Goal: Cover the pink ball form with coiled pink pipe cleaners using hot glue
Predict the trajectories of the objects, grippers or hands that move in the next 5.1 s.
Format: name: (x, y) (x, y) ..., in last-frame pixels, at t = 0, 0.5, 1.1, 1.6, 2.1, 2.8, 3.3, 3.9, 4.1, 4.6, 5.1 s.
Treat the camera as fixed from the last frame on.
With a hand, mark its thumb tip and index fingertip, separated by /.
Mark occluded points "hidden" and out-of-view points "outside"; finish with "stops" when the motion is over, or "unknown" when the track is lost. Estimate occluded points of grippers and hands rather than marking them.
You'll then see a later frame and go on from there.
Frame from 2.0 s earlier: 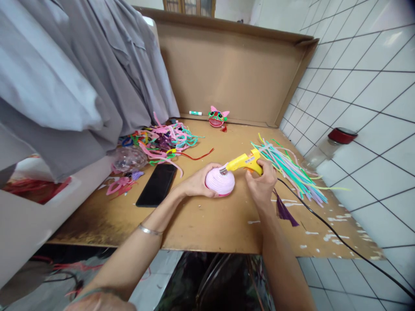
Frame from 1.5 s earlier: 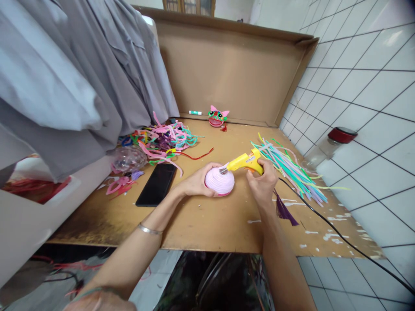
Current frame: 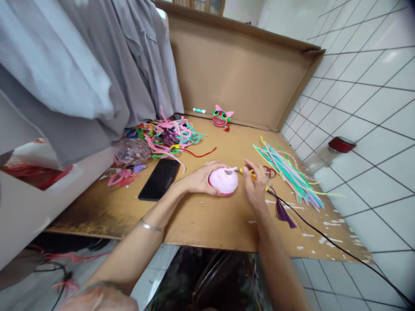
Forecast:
yellow hot glue gun: (253, 174) (261, 178) stops
right hand: (245, 169)/(243, 162) (236, 174)/(230, 173) (235, 176)/(228, 176) (235, 177)/(227, 176) (236, 177)/(228, 177) (236, 177)/(228, 177) (234, 176)/(229, 176) (232, 178)/(229, 173) stops

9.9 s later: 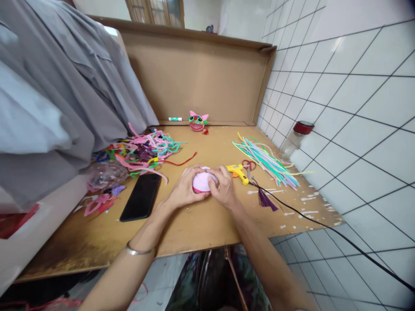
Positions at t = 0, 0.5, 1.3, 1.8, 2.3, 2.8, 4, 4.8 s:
right hand: (210, 179)/(205, 173) (209, 179)/(204, 174) (210, 175)/(208, 177) (209, 175)/(212, 176) stops

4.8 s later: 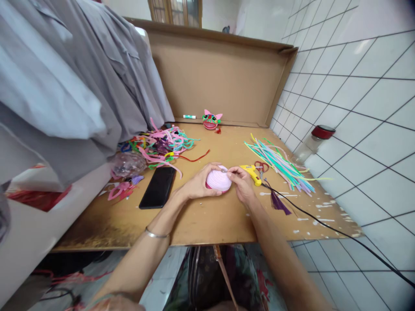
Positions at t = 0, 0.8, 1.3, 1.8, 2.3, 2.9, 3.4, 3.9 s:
left hand: (221, 193)/(221, 172) (220, 192)/(220, 174) (222, 184)/(222, 174) (222, 184)/(223, 173) (222, 182)/(221, 175) (220, 180)/(223, 171) (219, 179)/(222, 175) (226, 193)/(223, 173)

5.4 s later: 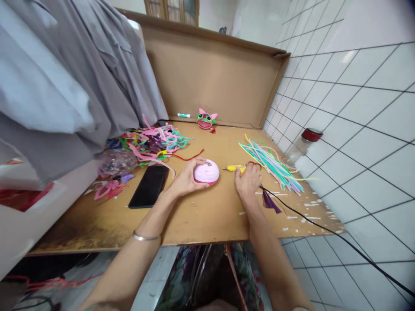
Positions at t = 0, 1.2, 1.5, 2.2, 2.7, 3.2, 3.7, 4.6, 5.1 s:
yellow hot glue gun: (239, 169) (239, 153) (233, 156) (230, 157) (229, 157) (228, 158) (228, 158) (227, 158) (233, 155)
right hand: (237, 169)/(244, 166) (235, 156)/(239, 153) (231, 162)/(236, 156) (232, 164)/(233, 159) (233, 164)/(233, 160) (234, 164)/(232, 160) (234, 164)/(231, 161) (232, 165)/(231, 161) (229, 160)/(235, 157)

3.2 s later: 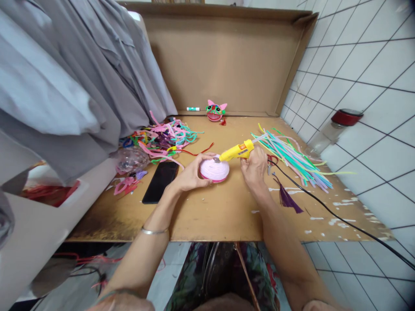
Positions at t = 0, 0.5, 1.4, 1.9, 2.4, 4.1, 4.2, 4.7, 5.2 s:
yellow hot glue gun: (239, 151) (239, 151) (238, 151) (245, 148) (255, 154) (259, 161) stops
right hand: (245, 158)/(243, 154) (246, 158)/(242, 155) (243, 159)/(242, 155) (241, 154)/(247, 150) (252, 158)/(264, 157) (221, 163)/(225, 159) (222, 163)/(225, 159) (221, 163)/(225, 160) (221, 163)/(221, 163)

